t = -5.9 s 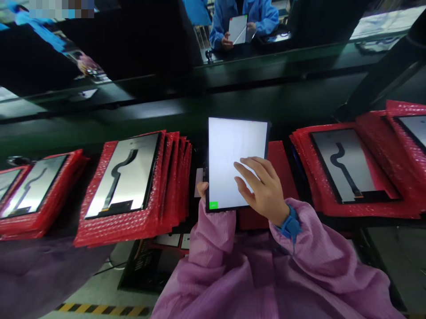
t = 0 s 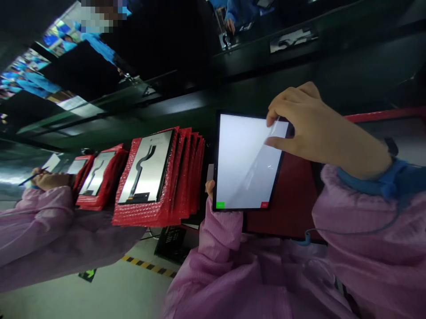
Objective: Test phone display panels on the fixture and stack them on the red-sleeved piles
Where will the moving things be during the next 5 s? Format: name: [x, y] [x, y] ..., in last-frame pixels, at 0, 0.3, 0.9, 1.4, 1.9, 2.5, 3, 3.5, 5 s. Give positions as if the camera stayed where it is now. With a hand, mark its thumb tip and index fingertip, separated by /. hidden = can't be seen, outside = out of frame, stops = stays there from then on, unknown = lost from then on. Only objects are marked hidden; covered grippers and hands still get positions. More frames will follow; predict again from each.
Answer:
tablet display panel: [249, 162] [253, 164] [270, 167] [273, 167] [307, 174] [275, 179] [274, 181] [274, 181] [279, 180]
red bubble-wrap sleeve: [293, 191] [293, 191] [293, 191] [293, 191] [293, 191] [293, 191] [293, 191] [293, 191] [283, 193]
short orange flex cable: hidden hidden hidden [248, 163] [252, 169] [248, 164] [247, 162] [244, 163] [233, 144]
left hand: [208, 182]/[233, 170] [236, 175]/[249, 156] [238, 189]/[236, 179] [242, 191]/[240, 178] [254, 202]/[254, 184] [241, 198]/[251, 182] [242, 156]/[249, 160] [241, 161]/[242, 166] [270, 207]/[268, 186]
right hand: [268, 136]/[268, 129] [252, 104]/[255, 114] [273, 119]/[277, 120] [274, 119]/[278, 118] [319, 131]/[331, 104] [285, 144]/[286, 139] [250, 168]/[252, 171] [246, 166]/[245, 169] [290, 139]/[287, 142]

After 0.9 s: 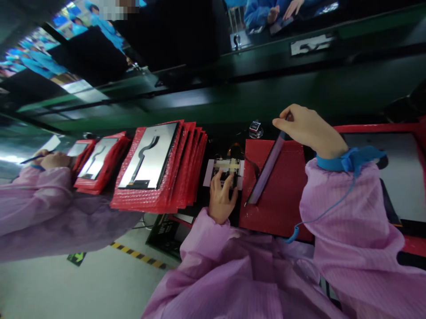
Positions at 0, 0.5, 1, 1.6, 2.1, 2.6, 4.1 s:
tablet display panel: [268, 167] [270, 167] [301, 176] [271, 179] [270, 180] [270, 180] [275, 180]
short orange flex cable: hidden [247, 161] [250, 167] [247, 162] [246, 160] [243, 161] [234, 142]
left hand: [235, 185]/[234, 175] [239, 188]/[238, 176] [249, 199]/[250, 182] [237, 194]/[248, 179] [242, 154]/[248, 159] [240, 158]/[241, 164] [264, 205]/[264, 185]
right hand: [274, 121]/[278, 122] [275, 121]/[279, 121] [316, 136]/[329, 112] [284, 147]/[285, 142] [248, 166]/[250, 169] [245, 164]/[244, 167] [289, 142]/[286, 145]

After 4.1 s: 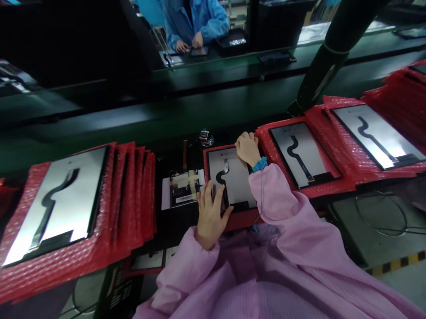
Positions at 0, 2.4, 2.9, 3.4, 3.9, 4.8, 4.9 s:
tablet display panel: [232, 177] [62, 203] stops
red bubble-wrap sleeve: [234, 184] [87, 204] stops
tablet display panel: [302, 154] [302, 154] [302, 154] [271, 173] [237, 178] stops
red bubble-wrap sleeve: [303, 159] [303, 159] [303, 159] [270, 177] [237, 183] stops
right hand: [236, 143]/[235, 145] [273, 189]/[273, 178] [299, 189]/[296, 192] [288, 211]/[286, 202] [263, 194]/[261, 183] stops

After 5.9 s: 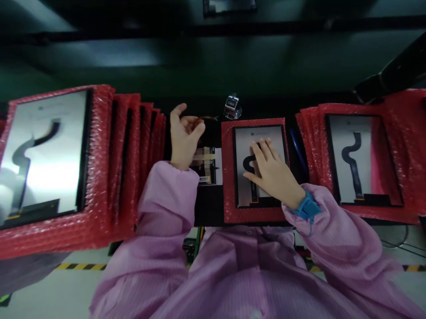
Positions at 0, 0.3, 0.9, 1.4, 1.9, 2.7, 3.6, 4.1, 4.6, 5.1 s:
short orange flex cable: [204, 119] [173, 111] [204, 124] [210, 135] [222, 151] [225, 158] stops
left hand: [201, 122]/[188, 105] [182, 112]/[189, 109] [205, 122]/[210, 124] [215, 132]/[219, 141] [224, 150]/[226, 155] [226, 157]/[227, 162] [226, 156]/[227, 162] [228, 159]/[227, 163] stops
right hand: [245, 172]/[250, 143] [246, 171]/[252, 140] [243, 168]/[257, 129] [250, 158]/[266, 130] [238, 164]/[237, 172] [237, 160]/[237, 166] [237, 161]/[238, 165] [235, 162]/[238, 166] stops

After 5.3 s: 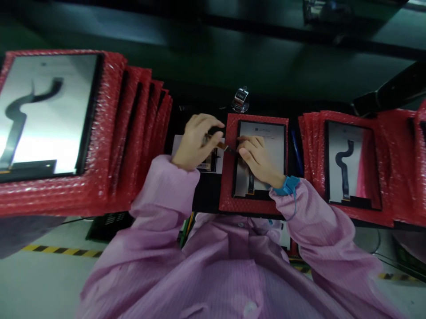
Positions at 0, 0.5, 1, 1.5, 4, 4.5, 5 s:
tablet display panel: [260, 161] [260, 161] [260, 161] [263, 160] [224, 147] stops
left hand: [220, 135]/[222, 136] [211, 167]/[215, 157] [215, 176]/[222, 166] [233, 186]/[240, 178] [168, 152]/[206, 142] [171, 155]/[207, 144] [170, 153]/[198, 145]
right hand: [241, 150]/[236, 154] [261, 139]/[248, 146] [274, 165]/[275, 159] [284, 177]/[287, 170] [220, 181]/[213, 161] [258, 125]/[265, 104] [284, 84]/[290, 59]

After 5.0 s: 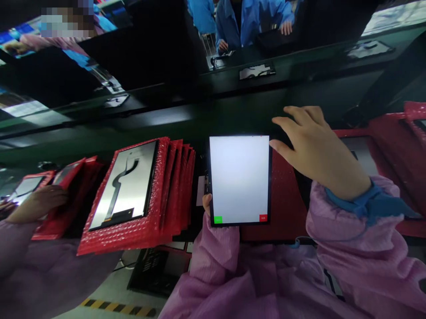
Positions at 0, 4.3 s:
right hand: [266, 141]/[267, 125] [271, 150]/[271, 148]

